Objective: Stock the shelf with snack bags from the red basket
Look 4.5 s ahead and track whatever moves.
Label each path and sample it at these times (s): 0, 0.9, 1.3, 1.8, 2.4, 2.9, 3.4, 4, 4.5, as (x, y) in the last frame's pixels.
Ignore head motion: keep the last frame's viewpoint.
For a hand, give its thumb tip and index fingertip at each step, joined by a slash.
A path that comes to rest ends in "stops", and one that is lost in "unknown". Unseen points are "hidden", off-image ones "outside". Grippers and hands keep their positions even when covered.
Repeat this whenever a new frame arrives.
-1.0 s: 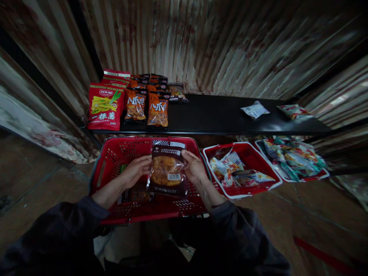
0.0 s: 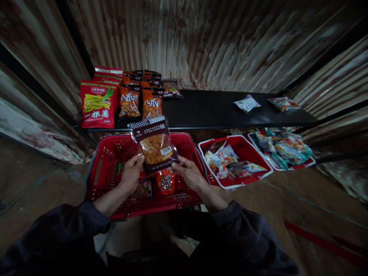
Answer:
brown potato chip bag with checkered top: (154, 145) (158, 154) (149, 162) (156, 157) (153, 159) (154, 167) (161, 168) (163, 161) (161, 158)
left hand: (146, 156)/(147, 158) (150, 160)/(145, 156) (147, 160)/(152, 159) (138, 148)/(150, 150) (135, 148)/(148, 149) (139, 151)/(148, 150) (151, 161)/(155, 159) (151, 164)/(153, 161) (149, 159)/(152, 157)
right hand: (172, 165)/(171, 161) (175, 172)/(171, 170) (161, 191)/(151, 187) (162, 185)/(152, 181) (159, 186)/(150, 182) (175, 157)/(172, 152) (178, 148)/(177, 149) (180, 143)/(180, 144) (180, 145)/(177, 148)

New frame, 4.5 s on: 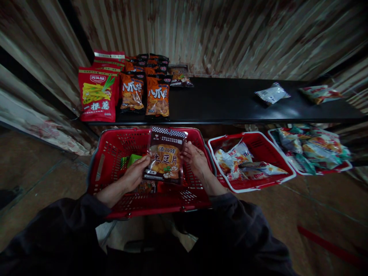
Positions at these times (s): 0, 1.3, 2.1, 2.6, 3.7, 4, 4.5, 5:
brown potato chip bag with checkered top: (166, 156) (158, 156) (164, 158) (169, 158) (167, 159) (159, 156) stops
left hand: (152, 158)/(155, 155) (150, 162)/(152, 157) (159, 174)/(162, 161) (156, 172)/(161, 162) (157, 170)/(158, 159) (156, 173)/(159, 157) (154, 165)/(159, 158) (151, 153)/(159, 153)
right hand: (188, 143)/(184, 147) (174, 166)/(174, 150) (172, 165)/(166, 153) (174, 160)/(170, 154) (175, 161)/(168, 153) (171, 168)/(165, 155) (173, 160)/(172, 155) (175, 167)/(165, 161)

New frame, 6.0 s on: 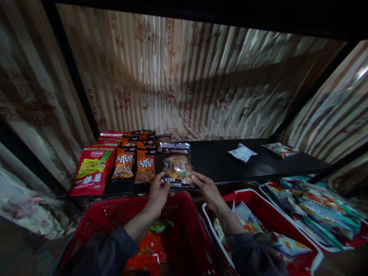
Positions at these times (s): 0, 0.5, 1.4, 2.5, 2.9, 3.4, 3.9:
brown potato chip bag with checkered top: (177, 165) (173, 147) (167, 147) (166, 147) (167, 146) (164, 149) (164, 149)
left hand: (170, 181)/(165, 172) (168, 159)/(162, 152) (164, 158)/(160, 151) (168, 160)/(163, 152) (169, 160)/(165, 152) (162, 216)/(170, 204) outside/(124, 265)
right hand: (191, 176)/(189, 174) (182, 153)/(182, 153) (175, 151)/(175, 152) (173, 152)/(174, 148) (175, 153)/(176, 147) (169, 203)/(161, 198) outside/(153, 262)

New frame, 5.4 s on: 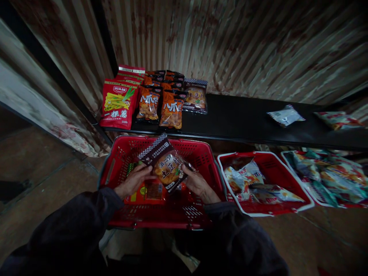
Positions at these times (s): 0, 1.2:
brown potato chip bag with checkered top: (165, 163) (168, 182)
left hand: (151, 166)/(153, 164) (157, 167)/(160, 173)

